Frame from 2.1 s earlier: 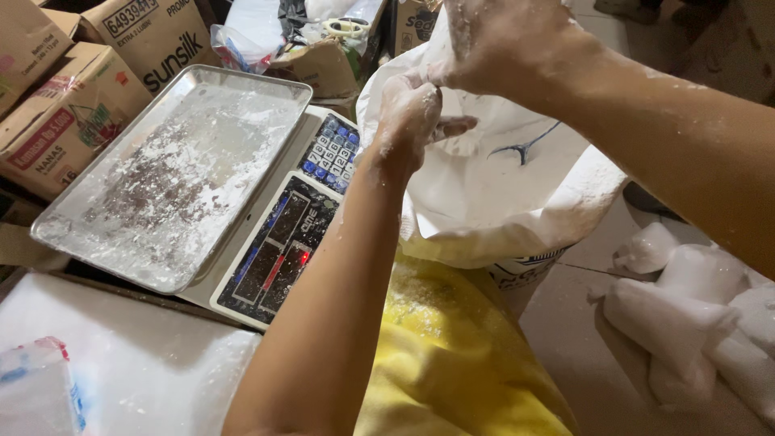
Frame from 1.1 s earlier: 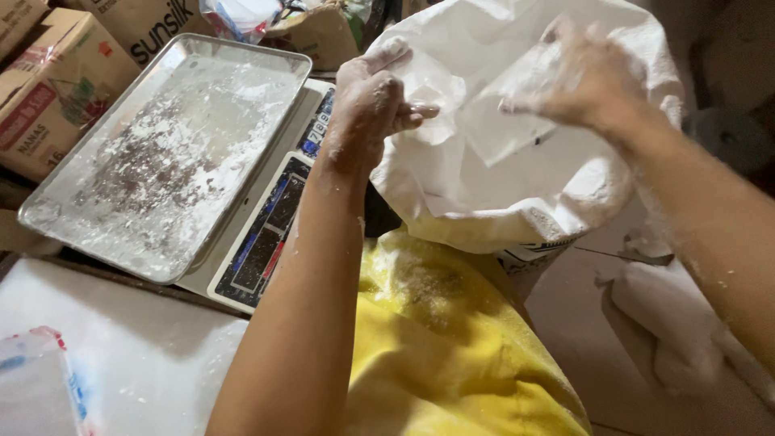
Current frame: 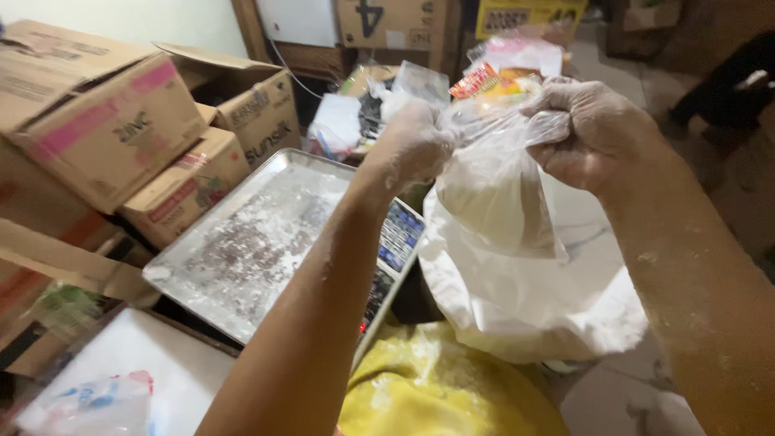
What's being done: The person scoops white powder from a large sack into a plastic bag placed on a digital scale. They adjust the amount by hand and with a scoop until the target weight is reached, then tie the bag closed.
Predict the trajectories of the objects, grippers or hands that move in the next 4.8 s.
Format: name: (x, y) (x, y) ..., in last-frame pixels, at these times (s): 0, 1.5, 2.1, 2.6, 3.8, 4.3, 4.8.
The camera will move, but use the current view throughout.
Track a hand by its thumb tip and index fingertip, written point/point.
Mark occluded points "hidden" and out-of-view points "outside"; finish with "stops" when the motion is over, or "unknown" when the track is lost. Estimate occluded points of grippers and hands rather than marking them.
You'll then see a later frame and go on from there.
clear plastic bag of white powder: (496, 191) (255, 187) (261, 176) stops
blue plastic scoop: hidden hidden hidden hidden (559, 243) (548, 228) (558, 207)
left hand: (464, 128)/(456, 151) (233, 99)/(212, 63) (247, 120)/(240, 123) (352, 63)/(324, 73) (528, 236)/(530, 220) (519, 226)/(504, 191) (488, 272)/(490, 262)
right hand: (536, 99)/(552, 91) (275, 55)/(291, 89) (318, 61)/(326, 72) (411, 126)/(416, 132) (576, 254)/(574, 250) (573, 232)/(570, 229) (583, 210)/(586, 213)

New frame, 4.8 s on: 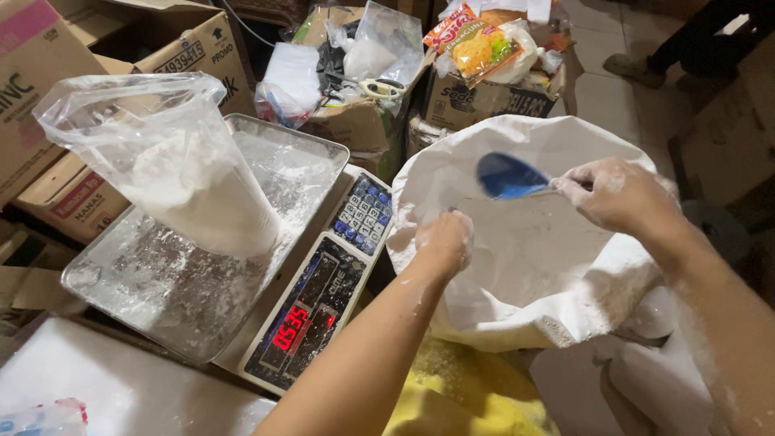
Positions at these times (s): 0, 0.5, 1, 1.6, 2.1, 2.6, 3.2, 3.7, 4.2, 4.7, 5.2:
clear plastic bag of white powder: (179, 172) (179, 172) (179, 172) (167, 159) (184, 144) (198, 154) (193, 160) (170, 173) stops
blue plastic scoop: (523, 180) (514, 146) (188, 17) (158, 125) (210, 84) (201, 75) (188, 78) (187, 82) (201, 97) (296, 102) (568, 134)
left hand: (453, 253)/(454, 240) (446, 190)/(449, 169) (246, 149)/(241, 125) (197, 187)/(101, 162) (193, 162)/(49, 132) (198, 175)/(73, 132) (173, 182)/(24, 133) (135, 179)/outside (102, 173)/outside (247, 133)/(186, 69) (479, 158)/(474, 102)
right hand: (551, 187)/(553, 188) (562, 148)/(566, 147) (269, 10)/outside (173, 106)/(206, 91) (239, 51)/(261, 61) (258, 41)/(271, 50) (244, 41)/(258, 54) (242, 49)/(255, 61) (254, 70)/(275, 87) (344, 87)/(351, 111) (621, 132)/(620, 147)

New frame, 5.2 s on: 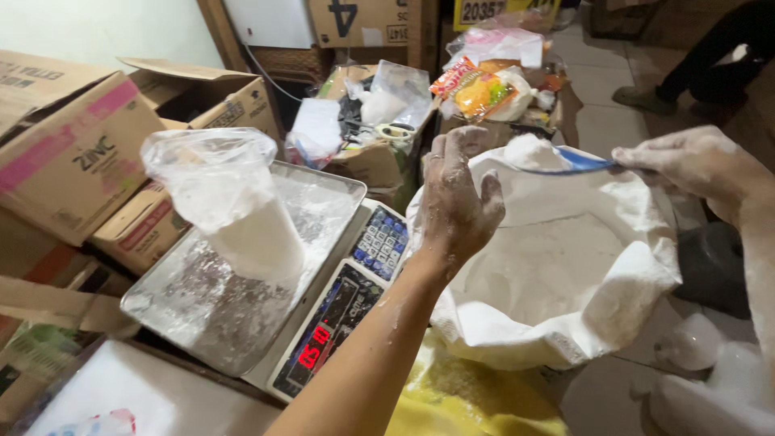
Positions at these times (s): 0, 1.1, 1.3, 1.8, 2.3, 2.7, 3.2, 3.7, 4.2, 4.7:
clear plastic bag of white powder: (232, 208) (232, 208) (232, 208) (232, 208) (232, 208) (232, 208) (246, 215) (237, 203) (225, 205) (247, 239)
blue plastic scoop: (569, 161) (576, 237) stops
left hand: (485, 182)/(477, 137) (571, 209)/(550, 179) (539, 217)/(530, 197) (573, 186)/(543, 205) (470, 199)/(461, 186) (257, 136)/(254, 129) (154, 157)/(166, 163) (120, 118)/(124, 129) (82, 109)/(97, 117) (182, 118)/(198, 121)
right hand: (618, 156)/(621, 171) (493, 229)/(476, 228) (544, 184)/(513, 183) (558, 194)/(507, 196) (492, 174)/(470, 176) (296, 130)/(294, 135) (250, 139)/(241, 131) (250, 124)/(242, 118) (204, 14)/outside (224, 187)/(217, 180)

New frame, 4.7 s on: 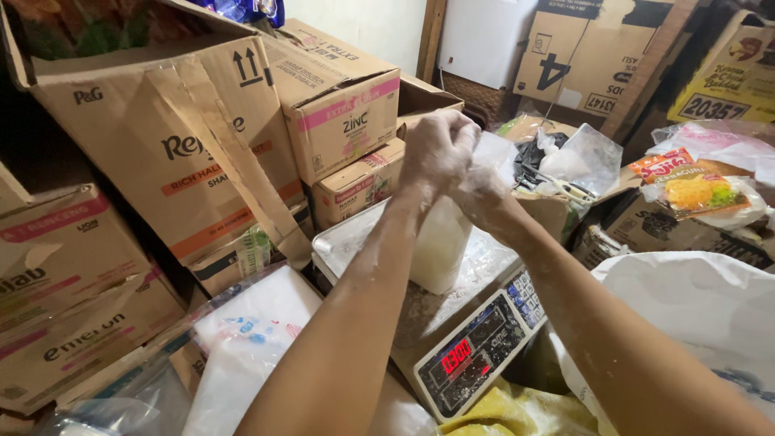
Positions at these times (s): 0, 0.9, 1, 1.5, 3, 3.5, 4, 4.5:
clear plastic bag of white powder: (441, 236) (444, 238) (440, 238) (435, 242) (438, 234) (423, 238) (417, 248) (468, 229)
left hand: (471, 125)/(474, 130) (461, 162)/(462, 191) (461, 167)/(462, 192) (459, 184)/(471, 188) (455, 192)/(447, 171) (447, 158)/(462, 177) (434, 206)/(431, 218) (505, 146)/(513, 159)
right hand: (449, 188)/(443, 180) (462, 150)/(450, 171) (456, 163)/(444, 175) (467, 148)/(441, 162) (468, 140)/(451, 159) (447, 163)/(416, 138) (463, 210)/(467, 220) (522, 167)/(485, 172)

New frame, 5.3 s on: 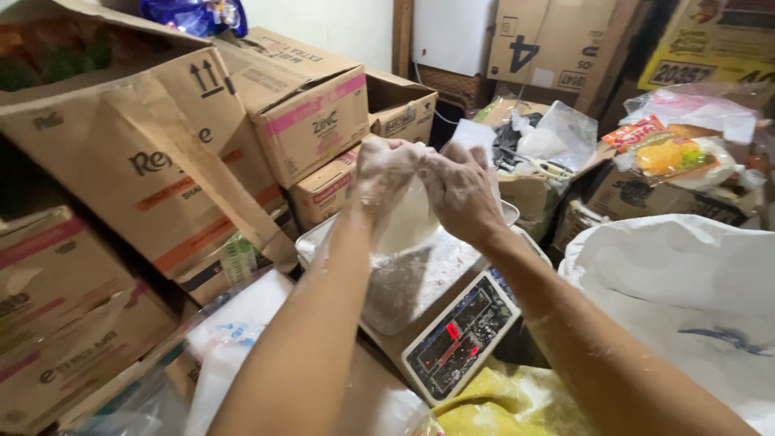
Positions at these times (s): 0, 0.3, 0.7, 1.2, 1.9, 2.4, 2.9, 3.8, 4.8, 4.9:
clear plastic bag of white powder: (408, 216) (404, 227) (419, 253) (414, 262) (399, 265) stops
left hand: (423, 147)/(425, 152) (416, 154)/(419, 160) (424, 196)/(418, 189) (401, 206)/(402, 195) (379, 208)/(365, 198) (376, 208)/(354, 191) (393, 211)/(385, 207) (385, 204)/(384, 204) (390, 205)/(379, 181) (393, 207)/(393, 195)
right hand: (427, 169)/(422, 169) (438, 157)/(426, 163) (426, 176)/(414, 185) (411, 208)/(398, 200) (396, 203)/(388, 186) (395, 213)/(422, 180) (405, 215)/(414, 167) (401, 222)/(394, 200) (394, 193)/(399, 207) (399, 187)/(397, 198)

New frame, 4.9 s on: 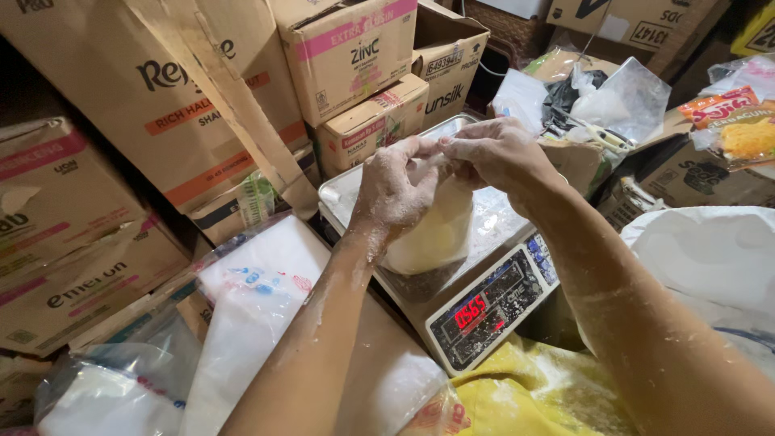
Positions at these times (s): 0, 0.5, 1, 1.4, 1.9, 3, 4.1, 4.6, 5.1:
clear plastic bag of white powder: (436, 228) (440, 231) (433, 230) (432, 221) (438, 222) (436, 222) (720, 354) outside outside
left hand: (439, 164)/(439, 150) (459, 157)/(448, 158) (440, 139)/(447, 147) (437, 131)/(443, 128) (450, 136)/(453, 126) (452, 157)/(457, 158) outside outside outside
right hand: (446, 141)/(442, 154) (456, 138)/(453, 153) (440, 167)/(453, 154) (438, 156)/(443, 154) (450, 155)/(449, 174) (469, 131)/(491, 145) (759, 397)/(690, 336) outside outside

